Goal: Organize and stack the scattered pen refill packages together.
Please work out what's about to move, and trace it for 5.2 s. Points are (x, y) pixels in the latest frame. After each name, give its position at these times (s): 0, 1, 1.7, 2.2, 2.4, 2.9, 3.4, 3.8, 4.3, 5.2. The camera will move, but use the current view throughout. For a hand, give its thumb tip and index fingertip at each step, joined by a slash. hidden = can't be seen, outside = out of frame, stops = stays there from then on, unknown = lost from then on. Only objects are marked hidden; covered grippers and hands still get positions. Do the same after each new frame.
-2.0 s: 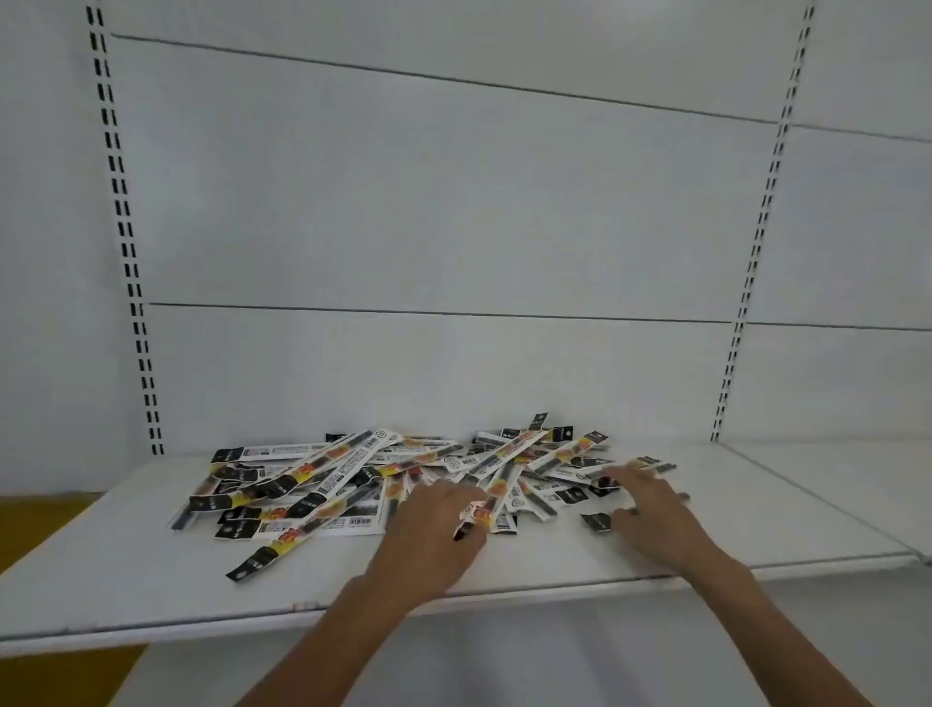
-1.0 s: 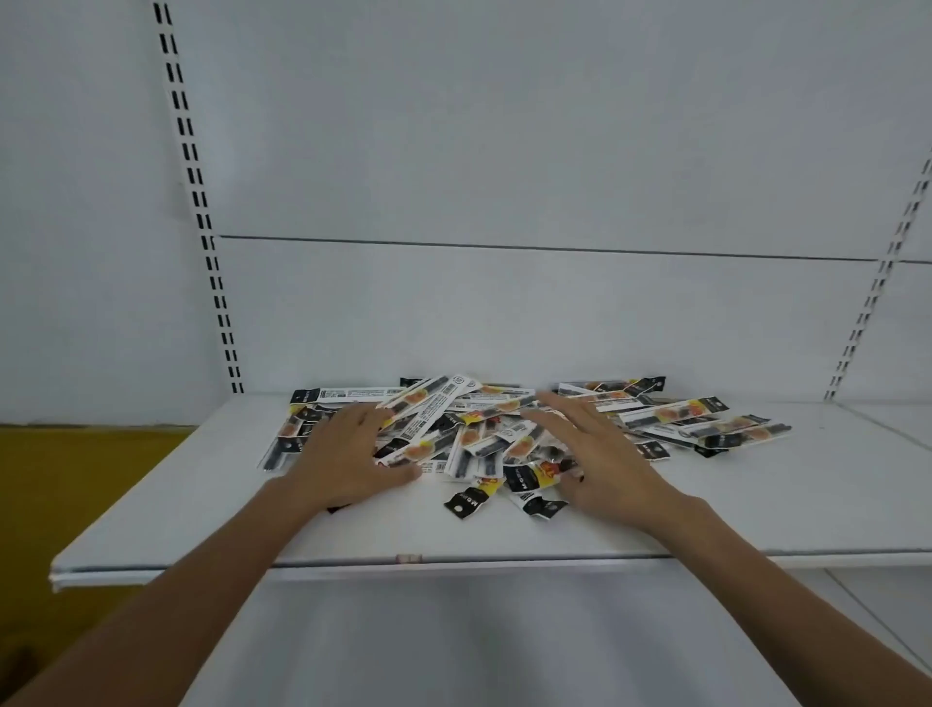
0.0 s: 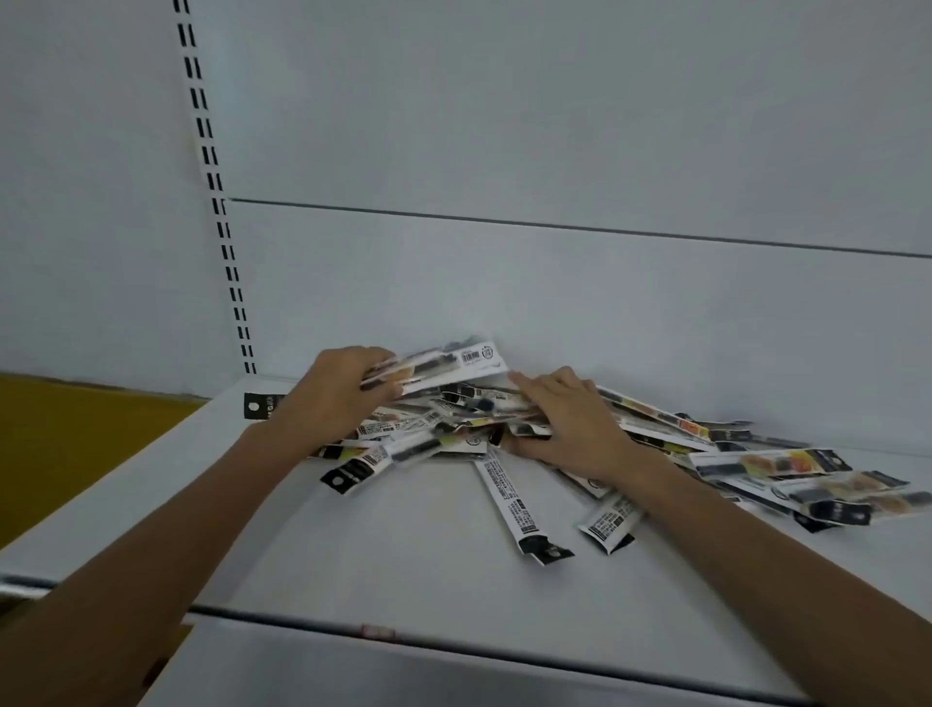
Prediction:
pile of pen refill packages: (459, 423) (432, 456) (425, 456) (436, 463) (440, 466) (427, 466) (416, 465) (427, 470) (412, 481) (410, 472)
left hand: (406, 380)/(400, 366) (402, 543)/(421, 504) (413, 549)/(425, 407) (422, 539)/(451, 429) (427, 541)/(449, 453) (434, 535)/(434, 446) (422, 538)/(418, 432) (422, 543)/(404, 465) (420, 544)/(407, 464) (415, 524)/(389, 386)
right hand: (499, 441)/(505, 375) (488, 318)/(483, 303) (479, 411)/(484, 368) (481, 458)/(513, 412) (508, 445)/(524, 410) (515, 402)/(509, 368) (521, 342)/(512, 312) (420, 444)/(425, 393) (437, 399)/(420, 370) (402, 426)/(417, 405)

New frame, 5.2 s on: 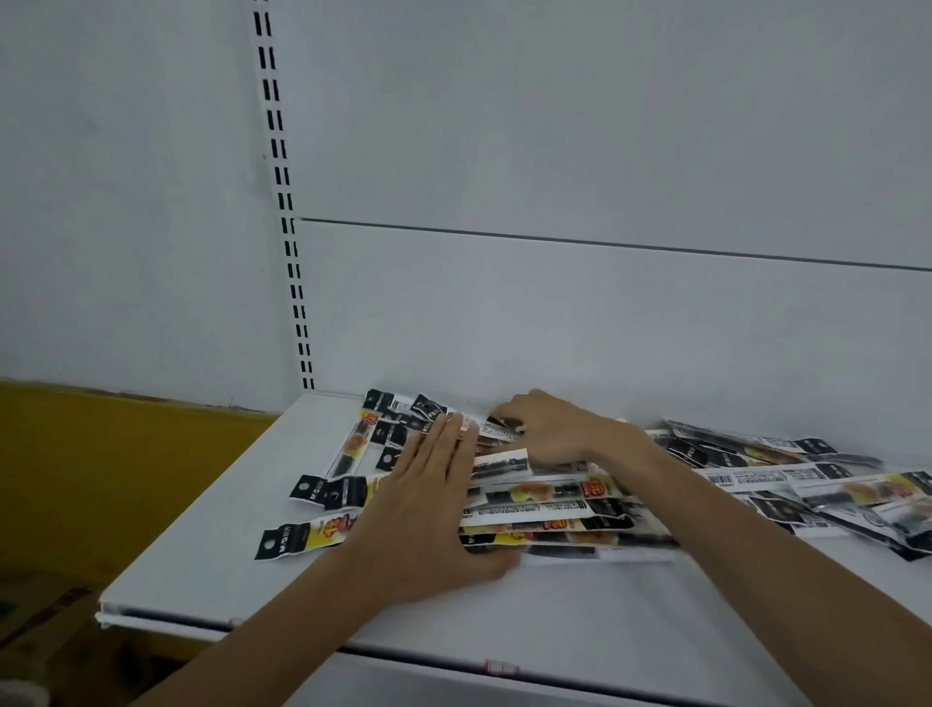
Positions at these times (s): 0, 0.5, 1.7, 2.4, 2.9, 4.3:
pile of pen refill packages: (495, 496) (488, 490) (511, 484) (519, 478) (517, 474) (497, 471)
left hand: (523, 555)/(475, 410) (500, 493)/(458, 378) (507, 517)/(511, 464) (572, 534)/(551, 421) (592, 532)/(576, 441) (532, 481)/(509, 393)
right hand: (478, 447)/(485, 423) (486, 472)/(474, 422) (671, 449)/(652, 420) (667, 401)/(656, 380) (707, 481)/(692, 459) (490, 438)/(491, 390)

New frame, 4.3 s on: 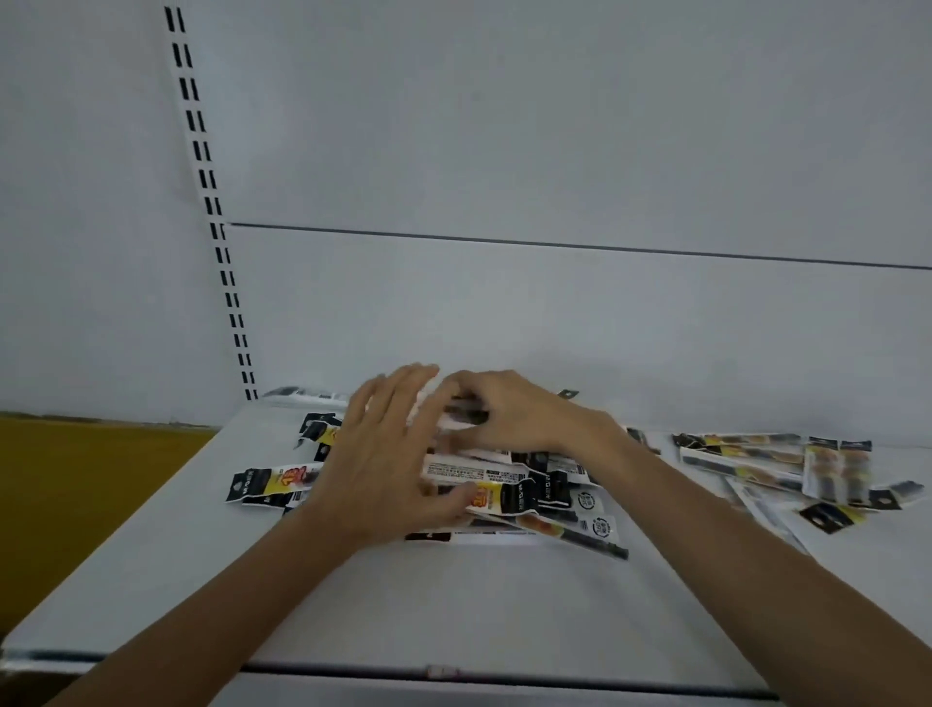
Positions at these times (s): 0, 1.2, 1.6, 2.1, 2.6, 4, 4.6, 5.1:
pile of pen refill packages: (444, 474) (455, 486) (460, 479) (471, 491) (471, 491) (471, 491) (471, 491) (444, 485)
small bunch of pen refill packages: (786, 466) (786, 466) (786, 466) (771, 465) (780, 465) (872, 551) (739, 473) (443, 427)
few white pen refill packages: hidden (777, 535) (777, 535) (777, 535) (721, 496) (548, 421) (472, 417) hidden
left hand: (473, 482)/(450, 395) (385, 379)/(381, 381) (385, 388)/(371, 396) (733, 534)/(712, 490) (716, 525)/(691, 469) (539, 423)/(557, 389) (466, 422)/(487, 385) (318, 371)/(320, 380)
right hand: (433, 441)/(436, 393) (535, 405)/(543, 388) (550, 386)/(546, 392) (767, 463)/(751, 438) (826, 470)/(767, 423) (827, 571)/(800, 515) (717, 476)/(741, 471) (456, 440)/(464, 370)

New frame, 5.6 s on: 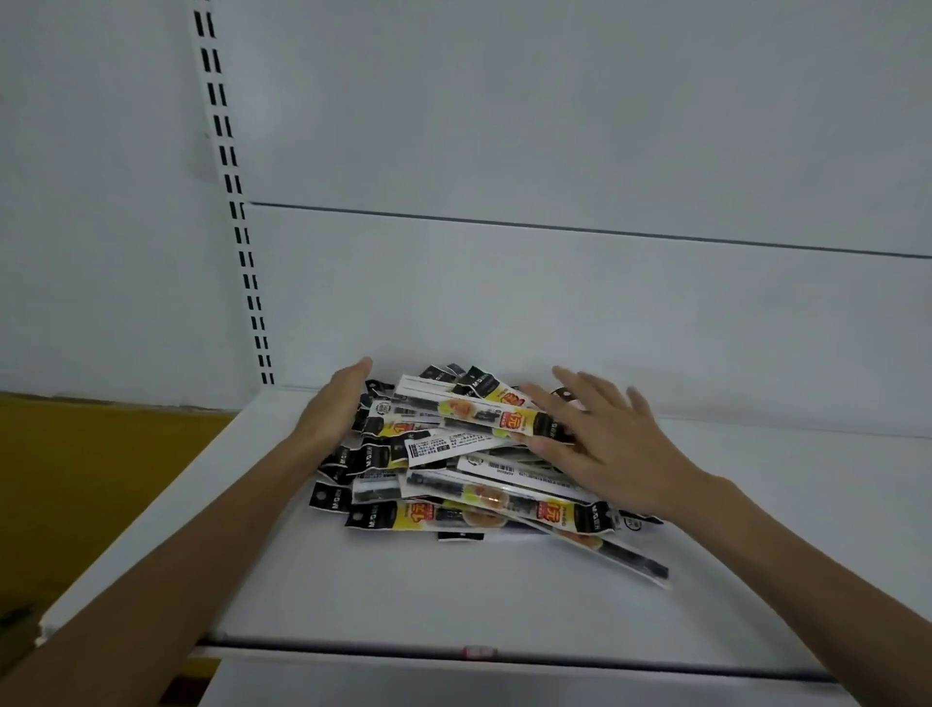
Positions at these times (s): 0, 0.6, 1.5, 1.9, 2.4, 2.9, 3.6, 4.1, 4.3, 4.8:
pile of pen refill packages: (459, 459) (477, 460) (481, 465) (493, 466) (473, 458) (501, 464) (491, 473) (482, 469) (474, 469) (444, 470)
left hand: (368, 354)/(361, 359) (371, 353)/(372, 359) (486, 426)/(473, 389) (523, 466)/(498, 370) (522, 496)/(481, 435) (512, 497)/(465, 382) (472, 512)/(395, 387) (472, 524)/(405, 392) (430, 413)/(370, 361) (385, 347)/(407, 377)
right hand: (533, 440)/(517, 380) (591, 384)/(586, 368) (530, 422)/(519, 387) (550, 360)/(514, 334) (481, 399)/(477, 391) (582, 366)/(577, 333) (595, 414)/(602, 398) (534, 391)/(528, 395) (533, 381)/(536, 388) (523, 390)/(516, 402)

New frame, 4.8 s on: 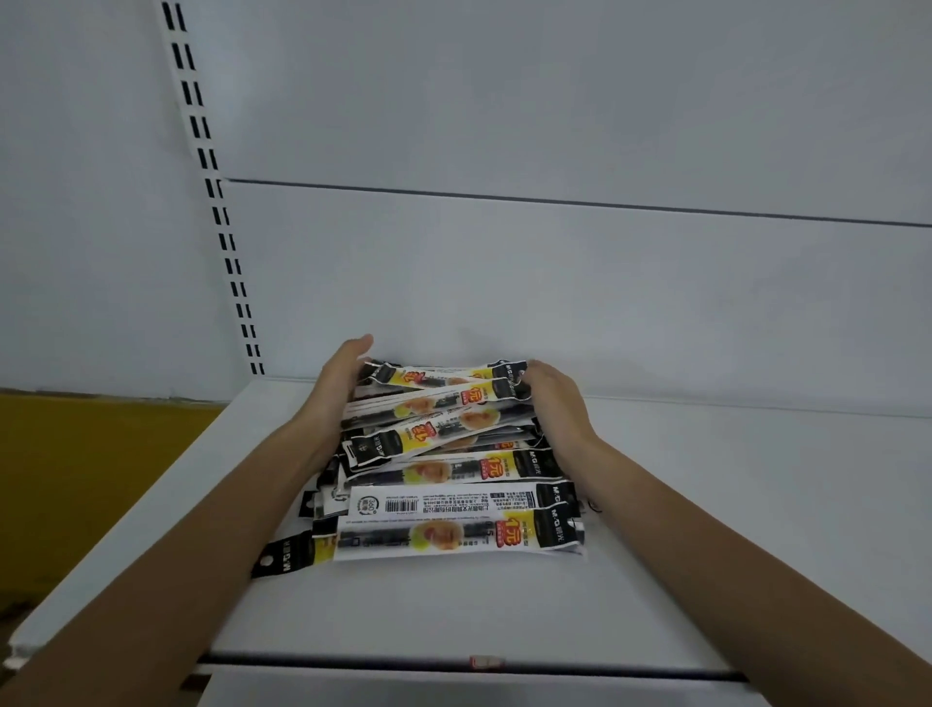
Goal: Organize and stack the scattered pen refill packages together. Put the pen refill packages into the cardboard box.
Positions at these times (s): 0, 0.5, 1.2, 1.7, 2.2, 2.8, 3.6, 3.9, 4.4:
pair of pen refill packages: hidden hidden (452, 391) (433, 391) (402, 359) (341, 340) (346, 341) (332, 335) (485, 329)
bunch of pen refill packages: hidden hidden hidden hidden (457, 382) (437, 372) (461, 315) (448, 281) (610, 319)
left hand: (378, 334)/(402, 366) (273, 423)/(272, 420) (453, 418)/(436, 384) (443, 395)/(428, 378) (401, 365)/(382, 367) (352, 358)/(341, 370) (344, 349)/(352, 373) (329, 353)/(332, 367) (482, 351)/(473, 358)
right hand: (526, 377)/(518, 390) (576, 410)/(560, 404) (545, 371)/(537, 342) (507, 374)/(491, 367) (490, 377)/(479, 353) (470, 385)/(482, 378) (454, 293)/(449, 290) (439, 284)/(434, 288) (585, 328)/(613, 333)

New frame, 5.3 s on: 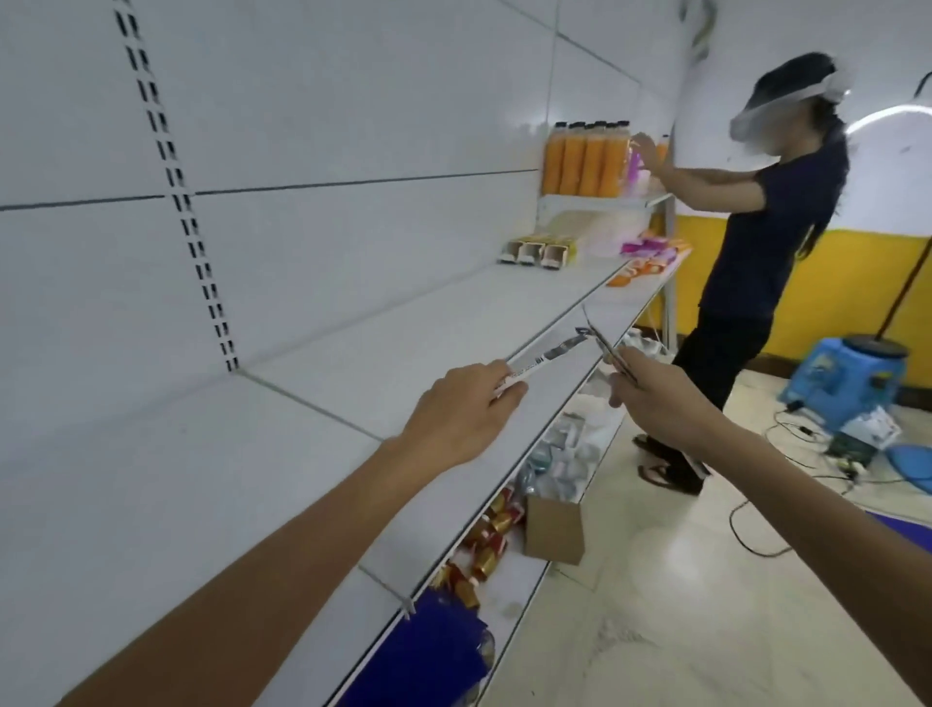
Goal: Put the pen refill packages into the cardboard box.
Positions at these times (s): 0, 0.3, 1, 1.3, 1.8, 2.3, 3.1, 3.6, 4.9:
pair of pen refill packages: (532, 367) (598, 286) (604, 238) (596, 228) (554, 222) (563, 225) (585, 175) (574, 179) hidden
bunch of pen refill packages: (626, 372) (674, 312) (660, 241) (636, 221) (568, 227) (572, 221) (599, 139) (587, 160) hidden
yellow and white cardboard box: (558, 254) (558, 254) (558, 254) (558, 254) (548, 266) (559, 255) (571, 231) (564, 234) (554, 238)
left hand: (528, 378)/(507, 403) (597, 294)/(579, 314) (604, 241)/(593, 256) (596, 231)/(595, 245) (558, 230)/(554, 239) (573, 236)/(566, 230) (600, 192)/(575, 171) (597, 190)/(568, 189) (595, 194)/(567, 181)
right hand: (611, 372)/(608, 379) (657, 300)/(652, 308) (656, 241)/(651, 245) (635, 220)/(630, 227) (574, 240)/(569, 236) (583, 244)/(569, 234) (595, 123)/(592, 133) (583, 154)/(575, 167) (582, 231)/(564, 216)

